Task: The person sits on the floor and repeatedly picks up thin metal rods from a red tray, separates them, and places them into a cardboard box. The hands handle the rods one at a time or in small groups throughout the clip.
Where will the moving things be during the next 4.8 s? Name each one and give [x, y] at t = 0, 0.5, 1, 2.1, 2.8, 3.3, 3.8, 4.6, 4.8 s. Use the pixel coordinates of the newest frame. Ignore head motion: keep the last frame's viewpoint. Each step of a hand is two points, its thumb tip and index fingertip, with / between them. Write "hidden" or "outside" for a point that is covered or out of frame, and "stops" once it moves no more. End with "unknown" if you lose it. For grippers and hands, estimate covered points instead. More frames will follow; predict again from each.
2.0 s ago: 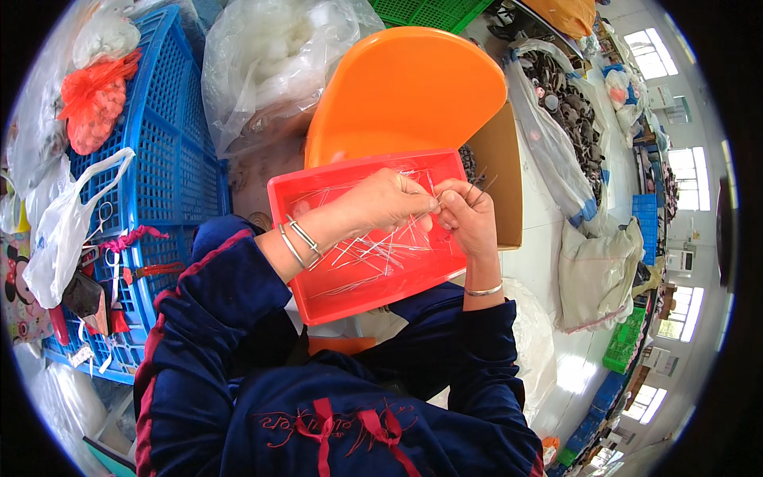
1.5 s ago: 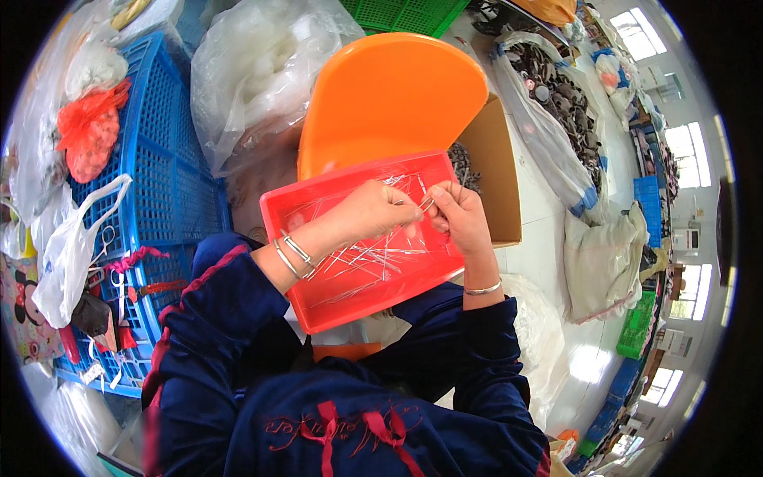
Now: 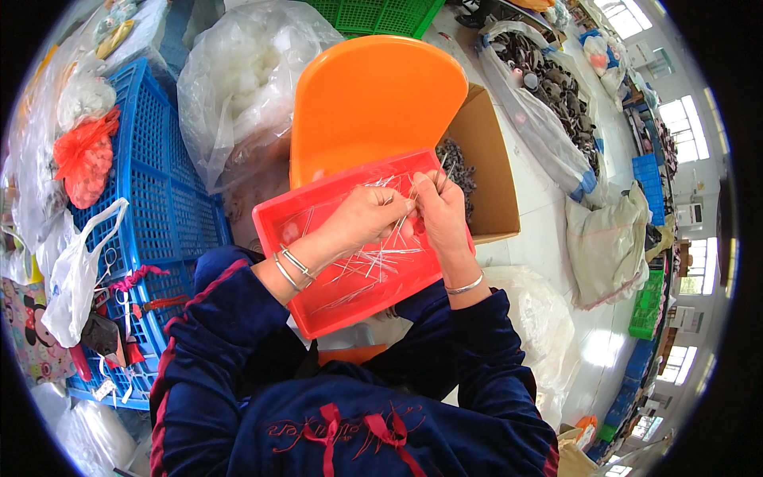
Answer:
small metal bending tool with two prongs: [442, 174] [446, 178] [437, 200] [407, 200] [415, 212] [414, 213] [414, 191] [415, 190] [423, 194]
small bunch of thin metal rods: [404, 215] [404, 205] [404, 203] [400, 213] [394, 228] [394, 228] [400, 215] [394, 220] [395, 224]
left hand: [408, 202]/[406, 220] [403, 204]/[402, 220] [402, 197]/[408, 210] [402, 206]/[405, 226] [406, 215]/[408, 233] [407, 216]/[409, 235] [407, 209]/[406, 227] [394, 221]/[395, 236] [392, 229]/[392, 244]
right hand: [420, 176]/[418, 194] [423, 173]/[407, 183] [436, 177]/[414, 199] [417, 207]/[409, 225] [416, 217]/[413, 228] [415, 219]/[416, 229] [409, 204]/[409, 220] [405, 202]/[411, 218] [409, 210]/[418, 226]

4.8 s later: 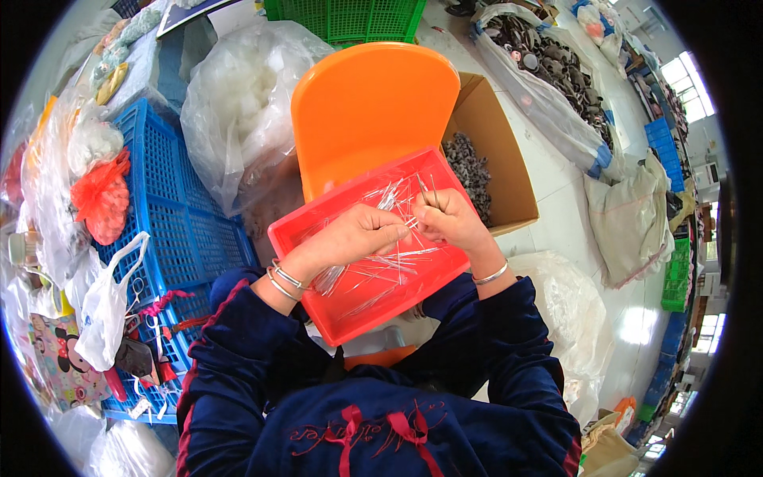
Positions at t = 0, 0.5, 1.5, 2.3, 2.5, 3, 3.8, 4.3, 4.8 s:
small metal bending tool with two prongs: [429, 193] [455, 169] [436, 167] [443, 161] [449, 157] [457, 153] [427, 174] [418, 200] [427, 216]
small bunch of thin metal rods: [405, 227] [371, 195] [416, 226] [418, 215] [421, 212] [427, 215] [397, 205] [391, 207] [400, 221]
left hand: [403, 232]/[405, 246] [368, 178]/[386, 197] [410, 211]/[414, 229] [420, 215]/[410, 247] [425, 214]/[414, 246] [427, 222]/[422, 253] [396, 186]/[396, 205] [397, 199]/[404, 219] [409, 218]/[400, 240]
right hand: [417, 211]/[428, 226] [439, 185]/[454, 199] [420, 172]/[422, 189] [420, 164]/[424, 188] [426, 157]/[428, 184] [436, 151]/[436, 176] [408, 179]/[404, 197] [414, 208]/[412, 199] [414, 225]/[417, 215]

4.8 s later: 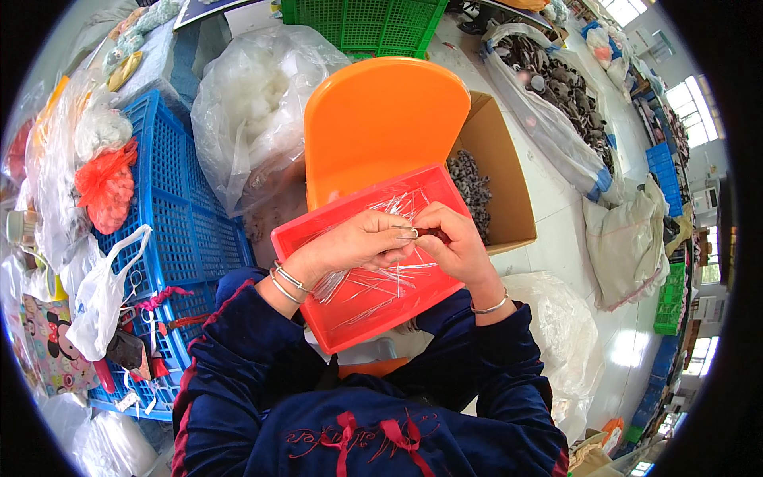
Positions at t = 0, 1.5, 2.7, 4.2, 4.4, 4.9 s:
small metal bending tool with two prongs: [429, 233] [431, 240] [450, 203] [467, 189] [461, 193] [455, 186]
left hand: [413, 233]/[402, 254] [416, 243]/[409, 265] [406, 226]/[412, 243] [411, 240]/[412, 261] [406, 242]/[406, 262] [367, 243]/[352, 235]
right hand: [417, 240]/[420, 231] [421, 247]/[427, 241] [424, 214]/[423, 217] [444, 203]/[440, 209] [436, 203]/[432, 209] [434, 198]/[431, 198]

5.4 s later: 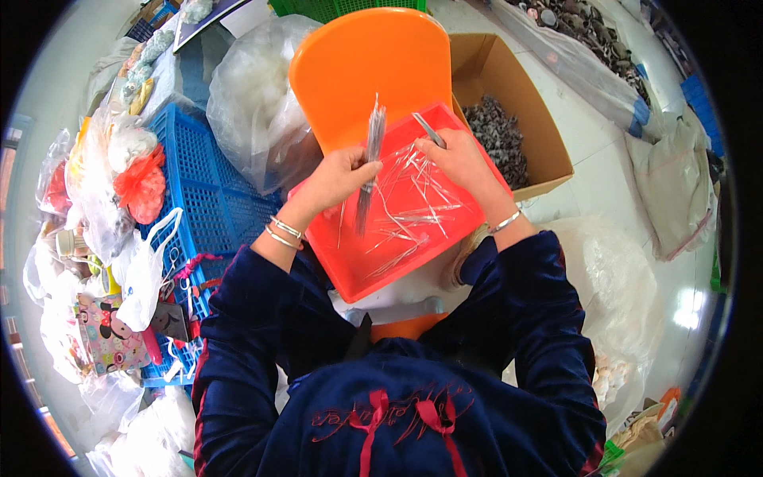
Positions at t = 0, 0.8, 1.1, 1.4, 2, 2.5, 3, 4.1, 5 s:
small metal bending tool with two prongs: [430, 131] [423, 139] [487, 89] [498, 88] [474, 89] [529, 61] [499, 84] [451, 114] [445, 127]
thick bundle of thin metal rods: [371, 165] [383, 168] [391, 175] [402, 176] [397, 186] [393, 197] [357, 203] [346, 203] [346, 203]
small bunch of thin metal rods: hidden hidden [438, 118] [455, 115] [439, 112] [479, 86] [463, 110] [404, 180] [408, 177]
left hand: [378, 166]/[374, 173] [397, 170]/[393, 175] [401, 178]/[395, 182] [413, 181]/[403, 181] [408, 195]/[400, 193] [402, 203]/[392, 202] [365, 195]/[361, 207] [410, 156]/[414, 178] [414, 153]/[416, 176]
right hand: [422, 146]/[434, 156] [404, 151]/[401, 154] [458, 92]/[458, 102] [475, 90]/[473, 100] [446, 98]/[436, 98] [520, 43]/[505, 48] [471, 86]/[467, 95] [415, 130]/[417, 90] [418, 133]/[411, 117]

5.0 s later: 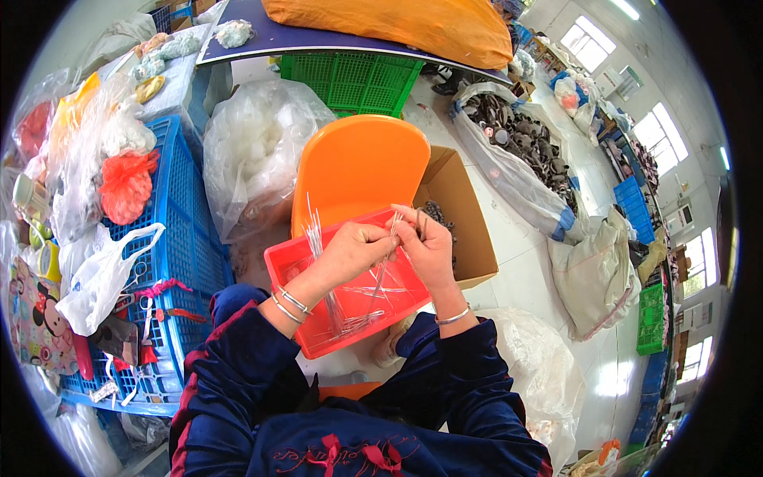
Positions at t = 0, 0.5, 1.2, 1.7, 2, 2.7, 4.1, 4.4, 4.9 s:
small metal bending tool with two prongs: [421, 224] [425, 222] [427, 222] [455, 207] [452, 208] hidden [426, 237] [422, 232] [413, 237]
small bunch of thin metal rods: [385, 256] [382, 267] [378, 269] [386, 269] [386, 265] [363, 277] [383, 268] [376, 273] [371, 278]
left hand: [395, 239]/[391, 257] [396, 237]/[394, 256] [395, 240]/[392, 255] [393, 257]/[392, 271] [389, 264]/[387, 278] [379, 244]/[382, 255] [382, 254]/[376, 273] [383, 252]/[384, 269] [390, 260]/[388, 274]
right hand: [400, 225]/[396, 211] [399, 226]/[395, 228] [400, 230]/[395, 231] [427, 208]/[427, 217] [426, 208]/[425, 218] [364, 279]/[363, 274] [395, 242]/[400, 254] [392, 240]/[396, 251] [386, 244]/[389, 251]

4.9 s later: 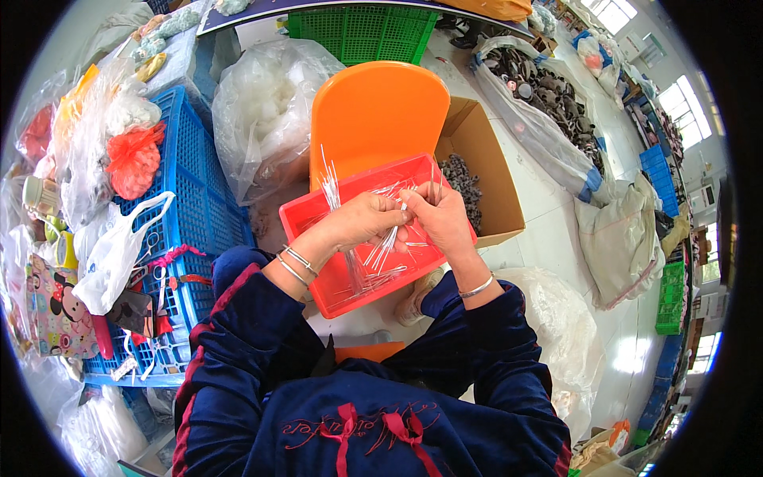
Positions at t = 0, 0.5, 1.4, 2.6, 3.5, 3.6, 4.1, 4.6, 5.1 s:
small metal bending tool with two prongs: [435, 186] [437, 201] hidden [427, 201] [433, 213] [433, 214] [437, 222] [441, 222] [432, 220]
small bunch of thin metal rods: [391, 231] [396, 230] [403, 199] [402, 206] [399, 201] [399, 205] [418, 225] stops
left hand: [410, 211]/[409, 227] [413, 223]/[407, 239] [406, 196]/[411, 211] [409, 206]/[409, 230] [406, 203]/[398, 224] [410, 208]/[399, 224] [416, 227]/[413, 252] [418, 227]/[409, 254] [419, 221]/[409, 247]
right hand: [406, 194]/[410, 202] [421, 185]/[406, 200] [427, 188]/[413, 192] [419, 201]/[422, 217] [428, 196]/[435, 214] [427, 196]/[434, 214] [429, 226]/[434, 227] [435, 223]/[439, 229] [434, 214]/[437, 223]

